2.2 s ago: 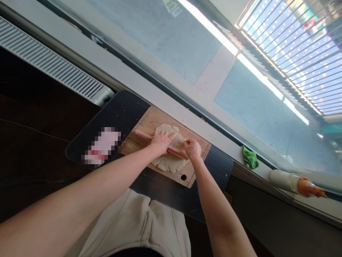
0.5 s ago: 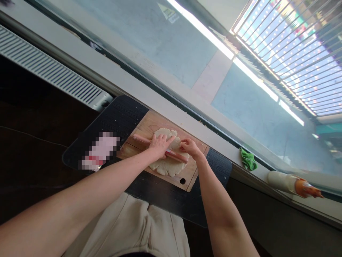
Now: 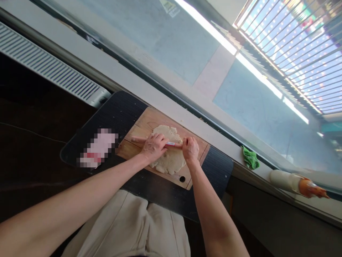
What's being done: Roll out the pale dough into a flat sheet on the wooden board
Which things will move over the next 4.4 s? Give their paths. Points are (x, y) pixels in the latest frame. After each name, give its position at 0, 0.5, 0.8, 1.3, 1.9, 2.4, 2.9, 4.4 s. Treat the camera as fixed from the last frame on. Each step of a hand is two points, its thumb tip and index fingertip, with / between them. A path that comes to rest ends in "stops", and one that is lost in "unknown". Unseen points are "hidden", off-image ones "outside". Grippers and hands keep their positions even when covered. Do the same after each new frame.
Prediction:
wooden rolling pin with red and white label: (163, 143) (153, 141) (154, 144) (154, 143) (154, 141) (153, 141) (158, 155) (186, 141)
left hand: (165, 149)/(166, 144) (161, 147)/(162, 137) (161, 147)/(163, 137) (163, 144)/(162, 131) (163, 139)/(161, 127) (162, 141)/(162, 129) (153, 160)/(160, 152) (189, 128)/(186, 127)
right hand: (185, 139)/(184, 142) (174, 129)/(174, 127) (176, 134)/(175, 128) (175, 129)/(174, 125) (177, 126)/(175, 121) (177, 129)/(176, 124) (180, 157)/(177, 151) (193, 158)/(194, 154)

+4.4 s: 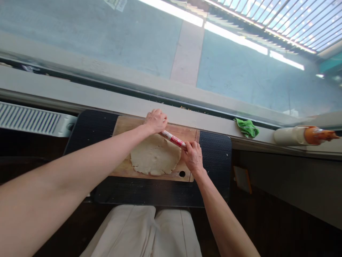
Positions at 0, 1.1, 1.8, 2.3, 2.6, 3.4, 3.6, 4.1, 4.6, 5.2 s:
wooden rolling pin with red and white label: (170, 136) (163, 145) (170, 138) (150, 146) (151, 149) (149, 143) (149, 148) stops
left hand: (167, 122)/(166, 121) (158, 138)/(163, 127) (166, 125)/(168, 118) (145, 136)/(144, 136) (148, 141)/(150, 133) (147, 135)/(146, 125) (147, 140)/(148, 131) (147, 137)/(147, 129) (154, 137)/(154, 132) (156, 134)/(154, 136)
right hand: (182, 151)/(182, 146) (172, 155)/(175, 144) (177, 144)/(181, 135) (167, 149)/(168, 146) (168, 139)/(168, 137) (168, 133)/(167, 127) (168, 139)/(166, 133) (171, 142)/(171, 138) (167, 141)/(166, 141) (162, 136)/(160, 138)

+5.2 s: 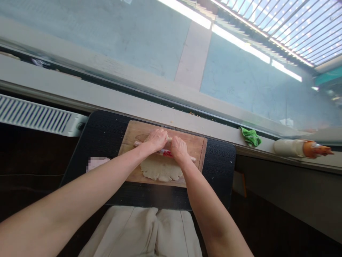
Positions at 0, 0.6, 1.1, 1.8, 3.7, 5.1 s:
wooden rolling pin with red and white label: (164, 151) (164, 151) (164, 151) (164, 151) (164, 151) (152, 148)
left hand: (168, 139)/(166, 141) (167, 138)/(163, 138) (166, 138)/(163, 137) (166, 138)/(167, 139) (169, 146)/(165, 148) (149, 139)/(143, 128)
right hand: (173, 141)/(171, 143) (180, 149)/(180, 151) (172, 143)/(172, 140) (172, 142)/(173, 140) unknown

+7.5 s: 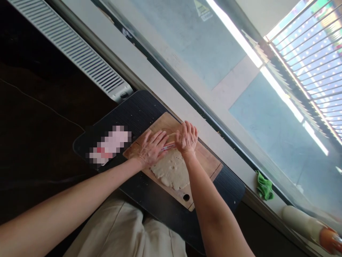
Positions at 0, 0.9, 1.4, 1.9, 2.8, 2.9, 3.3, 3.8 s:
wooden rolling pin with red and white label: (164, 149) (163, 145) (165, 157) (170, 143) (171, 143) (171, 141) (171, 143) (171, 147)
left hand: (167, 151)/(170, 137) (167, 149)/(170, 136) (166, 165)/(173, 154) (173, 139)/(175, 133) (172, 136)/(173, 125) (172, 133)/(173, 122) (172, 136)/(174, 124) (173, 143)/(175, 131)
right hand: (179, 132)/(182, 123) (179, 131)/(180, 122) (188, 151)/(190, 141) (188, 125)/(187, 119) (188, 136)/(189, 129) (188, 131)/(191, 125) (188, 134)/(190, 127) (190, 142)/(193, 134)

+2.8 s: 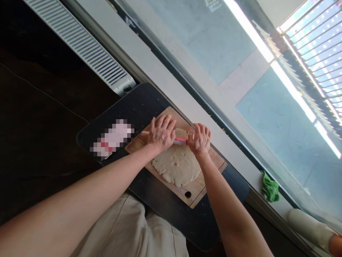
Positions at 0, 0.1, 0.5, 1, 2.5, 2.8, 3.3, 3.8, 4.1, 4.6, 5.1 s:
wooden rolling pin with red and white label: (174, 139) (173, 137) (174, 139) (174, 143) (185, 163) (188, 163) (190, 158) (188, 161) (186, 161) stops
left hand: (175, 131)/(177, 121) (175, 129)/(177, 118) (175, 131)/(177, 119) (175, 139)/(178, 127) (181, 163)/(188, 159) (194, 157)/(200, 147) (196, 149)/(202, 139) (193, 156)/(200, 146) (192, 145)/(195, 137) (197, 140)/(193, 137) (195, 140)/(193, 137)
right hand: (191, 133)/(193, 125) (192, 128)/(195, 121) (192, 130)/(194, 124) (194, 139)/(197, 131) (199, 180)/(200, 173) (204, 172)/(210, 166) (210, 160)/(215, 153) (204, 165)/(207, 159) (203, 166)/(205, 162) stops

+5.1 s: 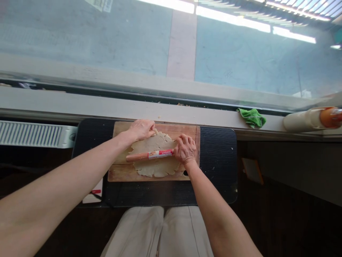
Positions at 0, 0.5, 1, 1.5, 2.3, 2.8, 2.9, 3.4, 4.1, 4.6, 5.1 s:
wooden rolling pin with red and white label: (158, 154) (157, 154) (157, 155) (158, 154) (158, 155) (158, 154) (158, 155) (157, 155) (153, 151) (163, 145) (161, 144)
left hand: (155, 132)/(153, 131) (156, 136)/(154, 135) (154, 132)/(154, 133) (154, 132)/(150, 138) (155, 133)/(152, 130) (155, 132)/(152, 129) (154, 132)/(152, 130) (154, 134)/(151, 135) (143, 118)/(144, 121) (165, 118)/(165, 111) (163, 117)/(164, 113)
right hand: (177, 147)/(176, 142) (177, 146)/(176, 142) (177, 146)/(177, 142) (177, 146)/(177, 141) (177, 146)/(177, 141) (177, 146)/(177, 141) (177, 146)/(177, 141) (177, 146)/(177, 141) (171, 159)/(169, 156) (167, 158)/(169, 149) (165, 157)/(169, 148)

